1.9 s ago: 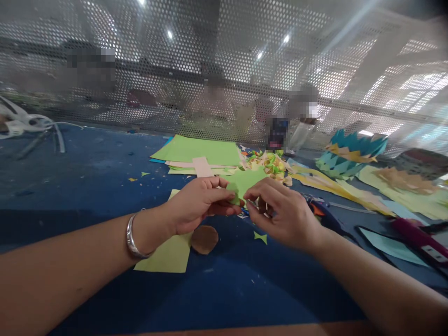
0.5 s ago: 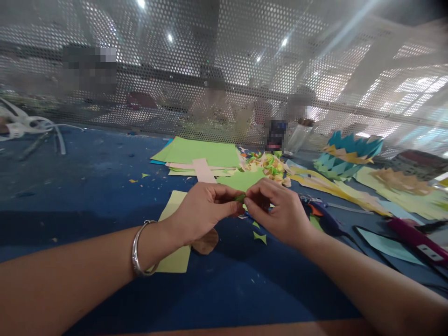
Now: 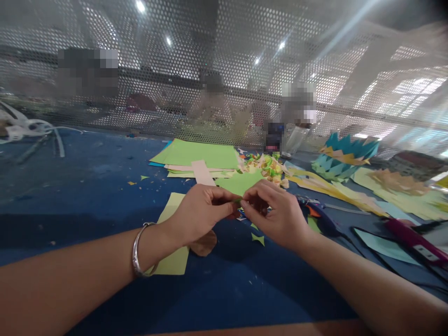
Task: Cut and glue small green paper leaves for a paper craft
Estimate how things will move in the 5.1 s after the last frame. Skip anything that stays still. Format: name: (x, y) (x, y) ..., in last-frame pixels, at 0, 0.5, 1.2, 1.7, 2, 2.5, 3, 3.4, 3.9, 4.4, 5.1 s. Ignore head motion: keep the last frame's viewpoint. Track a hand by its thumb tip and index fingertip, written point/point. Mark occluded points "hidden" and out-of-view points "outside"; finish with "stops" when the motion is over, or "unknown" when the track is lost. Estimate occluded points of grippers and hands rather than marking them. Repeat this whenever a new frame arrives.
small green paper leaf: (238, 203) (236, 203) (236, 204) (237, 204) (237, 206) (234, 231) stops
small peach paper petal: hidden hidden hidden hidden hidden (224, 208) (225, 196) (233, 200) (236, 204) (236, 201) (237, 201)
left hand: (242, 206)/(247, 205) (241, 208)/(244, 209) (245, 212)/(235, 221) (246, 213)/(233, 223) (236, 212)/(227, 218) (231, 214)/(225, 204) (232, 199)/(229, 195) (237, 199)/(233, 200) (241, 205)/(239, 201) (240, 202)/(236, 197) (241, 204)/(238, 186)
right hand: (246, 203)/(246, 206) (244, 204)/(243, 206) (244, 204)/(246, 207) (240, 207)/(246, 208) (242, 207)/(247, 209) (245, 229)/(247, 231) (243, 223)/(241, 222) (243, 211)/(238, 207) (243, 213)/(236, 211) (245, 209)/(240, 208) (241, 207)/(242, 207)

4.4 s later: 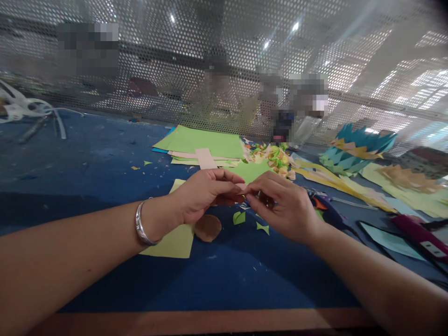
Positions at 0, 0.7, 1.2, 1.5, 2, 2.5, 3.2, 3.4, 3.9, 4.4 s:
small peach paper petal: (242, 189) (244, 188) (246, 187) (247, 188) (246, 187) (241, 192) (240, 197) (244, 194) (243, 192) (249, 189)
left hand: (247, 189)/(243, 184) (248, 192)/(245, 173) (250, 191)/(244, 168) (251, 191)/(245, 166) (250, 192)/(245, 167) (247, 196)/(247, 171) (242, 204)/(242, 184) (244, 203)/(244, 182) (244, 201)/(241, 176) (238, 198)/(241, 172)
right hand: (252, 197)/(246, 196) (247, 194)/(248, 194) (246, 194)/(251, 190) (246, 193)/(252, 189) (245, 195)/(252, 190) (243, 197)/(250, 193) (242, 200)/(248, 196) (243, 199)/(246, 191) (253, 195)/(249, 187) (254, 192)/(252, 194)

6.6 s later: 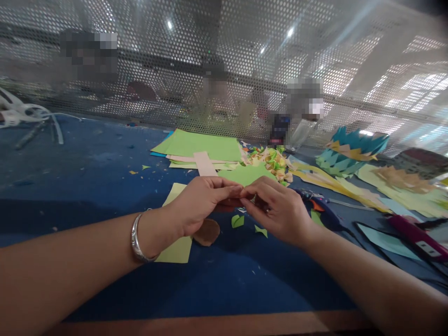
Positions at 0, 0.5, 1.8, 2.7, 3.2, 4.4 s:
left hand: (247, 188)/(246, 193) (250, 188)/(246, 192) (250, 189)/(251, 197) (248, 195)/(250, 204) (252, 199)/(251, 202) (238, 227)/(237, 220)
right hand: (246, 201)/(244, 202) (247, 197)/(248, 198) (247, 195)/(250, 195) (248, 202)/(249, 200) (245, 199)/(253, 195) (249, 192)/(258, 194)

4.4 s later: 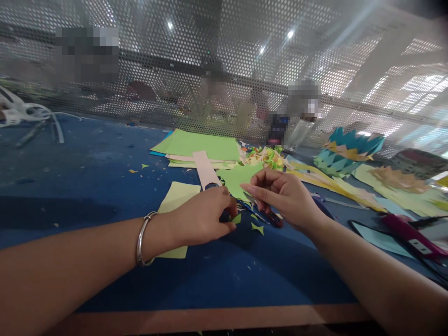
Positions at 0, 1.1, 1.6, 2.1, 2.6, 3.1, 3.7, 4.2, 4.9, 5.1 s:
small green paper leaf: (236, 218) (238, 190) (237, 188) (237, 188) (236, 190) (237, 182) (240, 181) (238, 182) (238, 185) (241, 185)
small peach paper petal: (244, 187) (242, 195) (238, 195) (238, 194) (236, 196) (237, 190) (241, 187) (240, 187) (239, 190) (241, 191)
left hand: (234, 224)/(234, 218) (242, 191)/(233, 186) (238, 193)/(231, 186) (239, 196)/(234, 188) (239, 195)/(232, 188) (244, 188)/(232, 180) (243, 187)/(233, 179) (243, 188)/(232, 178) (244, 190)/(232, 179) (245, 191)/(237, 185)
right hand: (245, 189)/(254, 192) (246, 197)/(246, 199) (242, 198)/(243, 198) (242, 195)/(244, 195) (240, 202)/(241, 199) (240, 194)/(244, 191) (243, 191)/(247, 196) (241, 190)/(245, 195) (246, 185)/(247, 194) (248, 184)/(249, 194)

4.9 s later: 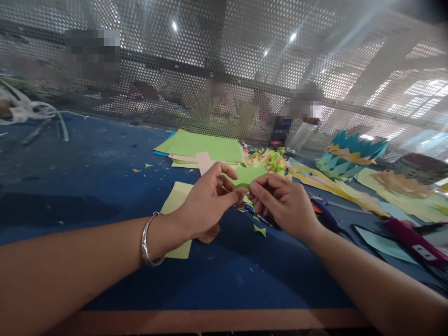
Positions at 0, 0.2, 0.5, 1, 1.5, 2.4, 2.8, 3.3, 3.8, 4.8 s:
small green paper leaf: (242, 186) (245, 186) (245, 187) (232, 174) (222, 163) (238, 179) (236, 178) (233, 176) (233, 176) (243, 187)
small peach paper petal: (243, 191) (245, 192) (247, 192) (231, 181) (222, 171) (233, 186) (232, 184) (228, 183) (229, 181) (239, 194)
blue hot glue gun: (323, 208) (323, 208) (323, 208) (323, 208) (323, 208) (323, 208) (323, 208) hidden hidden (300, 188)
left hand: (248, 191)/(236, 180) (248, 192)/(241, 186) (248, 193)/(249, 191) (236, 181)/(230, 180) (226, 171)/(219, 170) (236, 186)/(232, 182) (234, 186)/(231, 183) (231, 184)/(227, 180) (232, 181)/(227, 180) (238, 192)/(233, 189)
right hand: (250, 186)/(250, 195) (252, 185)/(253, 195) (251, 187)/(252, 183) (255, 195)/(258, 199) (257, 192)/(261, 197) (291, 174)/(292, 175) (293, 181)/(297, 183) unknown

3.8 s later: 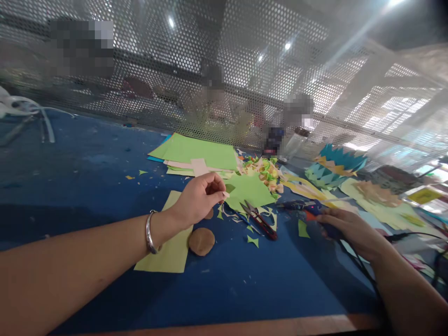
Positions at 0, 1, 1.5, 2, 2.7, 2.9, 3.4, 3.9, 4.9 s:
small green paper leaf: (230, 189) (239, 201) (245, 204) (246, 205) (247, 205) (246, 203) (235, 192) (236, 195) (237, 203)
small peach paper petal: (225, 194) (235, 208) (240, 211) (241, 212) (242, 212) (242, 210) hidden hidden (238, 206)
blue hot glue gun: hidden (293, 210) (294, 218) (297, 222) (301, 224) (302, 224) (310, 210) (306, 213) (311, 222)
left hand: (228, 194)/(224, 193) (235, 205)/(230, 203) (239, 209)/(236, 209) (238, 209)/(235, 210) (239, 208)/(235, 210) (239, 205)/(234, 206) (239, 197)/(227, 189) (239, 200)/(227, 194) (242, 206)/(238, 195)

